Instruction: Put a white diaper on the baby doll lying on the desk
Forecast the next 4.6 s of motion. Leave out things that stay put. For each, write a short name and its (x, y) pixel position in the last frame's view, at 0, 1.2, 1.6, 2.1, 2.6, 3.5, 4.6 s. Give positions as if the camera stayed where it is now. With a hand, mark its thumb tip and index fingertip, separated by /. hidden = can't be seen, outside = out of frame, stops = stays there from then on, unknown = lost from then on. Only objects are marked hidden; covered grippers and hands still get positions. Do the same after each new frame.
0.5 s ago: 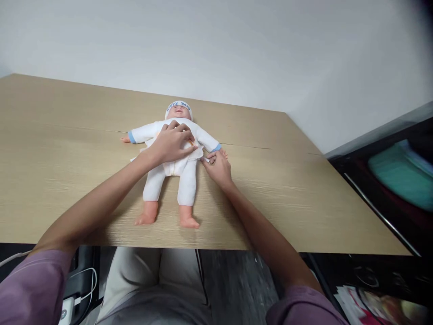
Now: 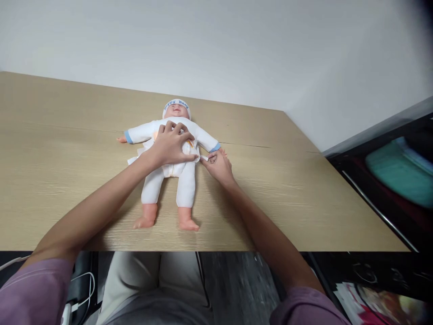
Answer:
left hand: (197, 158)/(194, 141) (193, 157)/(192, 138) (162, 134)/(159, 130) (146, 139)/(140, 142) (141, 148)/(128, 153) (162, 136)/(154, 143) (172, 175)/(158, 175)
right hand: (200, 158)/(209, 158) (190, 158)/(185, 142) (192, 158)/(185, 142) (191, 154)/(187, 141) (154, 147)/(156, 144) (165, 133)/(163, 120) (175, 175)/(179, 178)

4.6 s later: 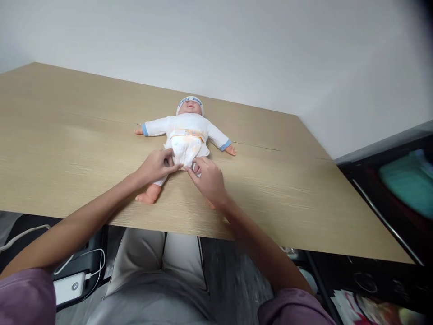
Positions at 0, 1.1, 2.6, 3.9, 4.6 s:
baby doll in white clothes: (187, 137) (187, 137) (187, 137) (207, 181) (173, 311)
white diaper: (186, 150) (186, 152) (187, 152) (218, 209) (191, 321)
left hand: (184, 166)/(171, 165) (180, 164)/(168, 152) unknown
right hand: (186, 166)/(190, 170) (191, 164)/(199, 164) (193, 166)/(196, 165) (227, 159)/(225, 154) (188, 261)/(188, 253)

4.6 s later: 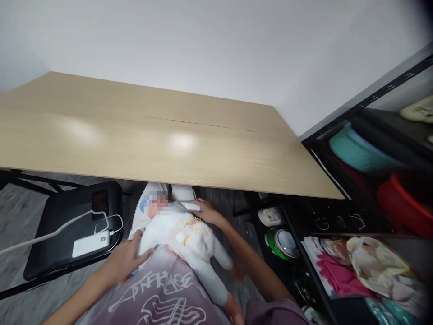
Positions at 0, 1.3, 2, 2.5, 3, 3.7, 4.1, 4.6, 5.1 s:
baby doll in white clothes: (179, 233) (181, 235) (176, 233) (176, 226) (172, 229) (172, 233) (168, 239) (186, 207) (184, 160)
white diaper: (192, 240) (192, 244) (218, 267) (207, 244) (198, 227) (195, 224) stops
left hand: (153, 248)/(145, 241) (193, 224)/(190, 224) (212, 243)/(208, 231) (210, 229)/(204, 220) (202, 243)/(201, 232) (201, 257)/(208, 242) (142, 246)/(137, 232) (148, 212)/(147, 195) (161, 149)/(151, 146)
right hand: (189, 208)/(188, 205) (191, 216)/(187, 217) (208, 255)/(216, 266) unknown

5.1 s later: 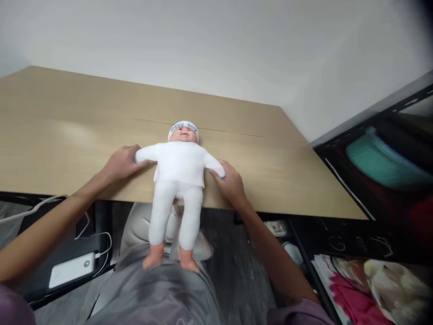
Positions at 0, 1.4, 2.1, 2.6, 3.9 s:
baby doll in white clothes: (180, 176) (181, 121) (179, 117) stops
white diaper: (198, 244) (198, 244) (184, 237) (184, 234) (173, 224)
left hand: (152, 161)/(142, 157) (156, 120)/(150, 111) (172, 241)/(173, 239) (183, 231)/(180, 231) (168, 234)/(153, 226)
right hand: (210, 169)/(213, 162) (207, 127)/(211, 119) (199, 246)/(196, 230) (187, 225)/(189, 222) (163, 198)/(168, 178)

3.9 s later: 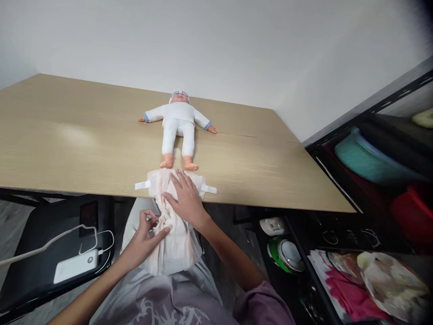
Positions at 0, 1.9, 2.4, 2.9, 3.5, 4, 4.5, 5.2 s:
baby doll in white clothes: (179, 119) (178, 107) (180, 117) (178, 120) (179, 120) (177, 135) stops
white diaper: (173, 219) hidden (176, 155) (178, 153) (178, 153) (180, 130) (178, 132) (178, 142)
left hand: (169, 225)/(155, 219) (197, 114)/(200, 105) (191, 142)/(196, 133) (152, 156)/(168, 150) (169, 168)/(171, 155) (169, 118)/(168, 123) (174, 112)/(169, 123) (196, 132)/(194, 129)

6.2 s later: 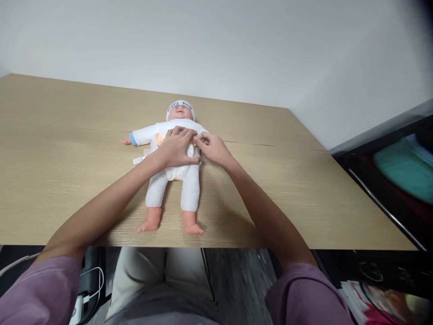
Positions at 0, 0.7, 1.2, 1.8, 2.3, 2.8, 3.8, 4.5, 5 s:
left hand: (200, 161)/(200, 138) (151, 139)/(147, 138) (146, 160)/(136, 163) (165, 137)/(158, 146) (165, 139)/(161, 137) (166, 138)/(160, 143) (174, 178)/(164, 176) (173, 173)/(168, 174) (173, 172)/(161, 164)
right hand: (192, 137)/(197, 145) (200, 158)/(190, 145) (174, 140)/(169, 136) (159, 151)/(163, 129) (169, 140)/(163, 128) (173, 139)/(166, 130) (181, 180)/(183, 178) (180, 184)/(180, 177) (184, 173)/(193, 168)

